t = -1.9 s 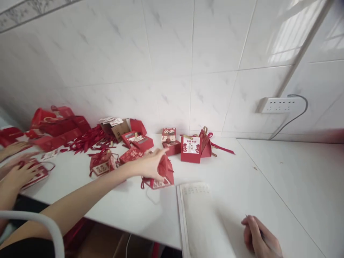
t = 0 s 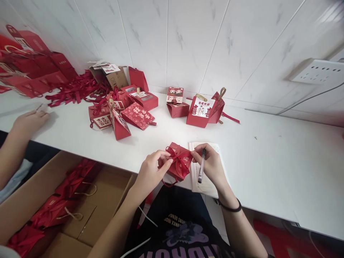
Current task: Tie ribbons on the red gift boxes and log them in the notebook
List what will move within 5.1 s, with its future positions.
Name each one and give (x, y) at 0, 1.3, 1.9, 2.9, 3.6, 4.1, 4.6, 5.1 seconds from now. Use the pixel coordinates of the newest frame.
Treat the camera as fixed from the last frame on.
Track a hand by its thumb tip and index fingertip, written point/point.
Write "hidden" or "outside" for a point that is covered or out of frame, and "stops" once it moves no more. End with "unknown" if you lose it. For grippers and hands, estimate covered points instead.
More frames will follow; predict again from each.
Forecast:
clear pen with black ends: (202, 166) (201, 194) (200, 196) (175, 194) (206, 171) (208, 187) (202, 170) (197, 167)
left hand: (170, 160)/(170, 159) (182, 155)/(181, 158) (181, 159)/(179, 161) (181, 159)/(179, 161) (182, 161)/(179, 160) (180, 160)/(178, 161) (172, 159)/(174, 152) (168, 155)/(167, 164)
right hand: (192, 151)/(196, 152) (194, 173)/(195, 177) (193, 175)/(196, 180) (173, 185)/(168, 192) (200, 158)/(205, 159) (199, 169)/(207, 175) (193, 158)/(199, 155) (187, 154)/(195, 156)

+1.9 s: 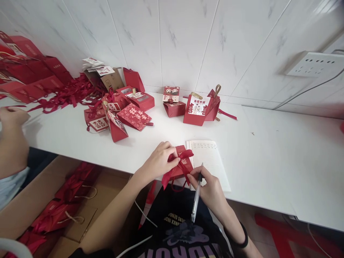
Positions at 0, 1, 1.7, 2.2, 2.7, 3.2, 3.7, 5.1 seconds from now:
red gift box with ribbon bow: (179, 163) (180, 163) (179, 164) (179, 163) (177, 164) (177, 164) (178, 164) outside
clear pen with black ends: (197, 195) (172, 194) (203, 170) (205, 185) (199, 169) (194, 165) (204, 166) hidden
left hand: (178, 159)/(175, 161) (178, 159)/(176, 160) (179, 161)/(176, 160) (176, 160)/(175, 161) (169, 159)/(170, 152) (165, 155)/(164, 164) (166, 155)/(165, 165) outside/(44, 237)
right hand: (190, 174)/(193, 179) (170, 185)/(165, 193) (197, 157)/(202, 157) (195, 168)/(204, 173) (189, 157)/(195, 154) (183, 153)/(192, 155) (189, 152)/(200, 156) unknown

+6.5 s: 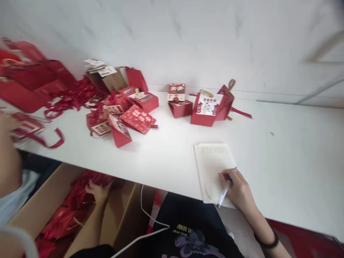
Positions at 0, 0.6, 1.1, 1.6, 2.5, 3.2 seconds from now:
clear pen with black ends: (225, 191) (235, 199) (256, 204) (255, 155) (244, 153) (254, 151)
white lined notebook: (216, 173) (216, 173) (216, 182) (217, 187) (216, 184) (216, 184)
left hand: (114, 177)/(91, 179) (170, 192)/(173, 182) (212, 196)/(213, 184) (230, 175)/(227, 164) stops
right hand: (221, 174)/(222, 176) (223, 179)/(223, 179) (238, 183)/(228, 177) (230, 145)/(233, 153) (225, 153)/(233, 160) (232, 151)/(241, 158)

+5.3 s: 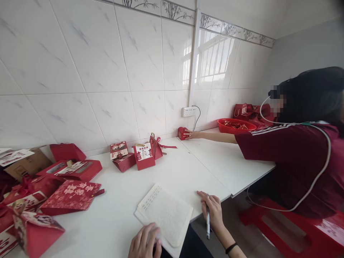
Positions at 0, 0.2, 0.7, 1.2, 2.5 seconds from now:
clear pen with black ends: (208, 217) (209, 217) (215, 216) (216, 172) (211, 181)
left hand: (156, 235)/(159, 226) (158, 231)/(154, 213) (165, 219)/(163, 210) (164, 224)/(161, 212) (167, 215)/(160, 203)
right hand: (205, 199)/(198, 192) (203, 201)/(199, 193) (207, 196)/(203, 193) (217, 172)/(213, 170) (213, 180)/(209, 175)

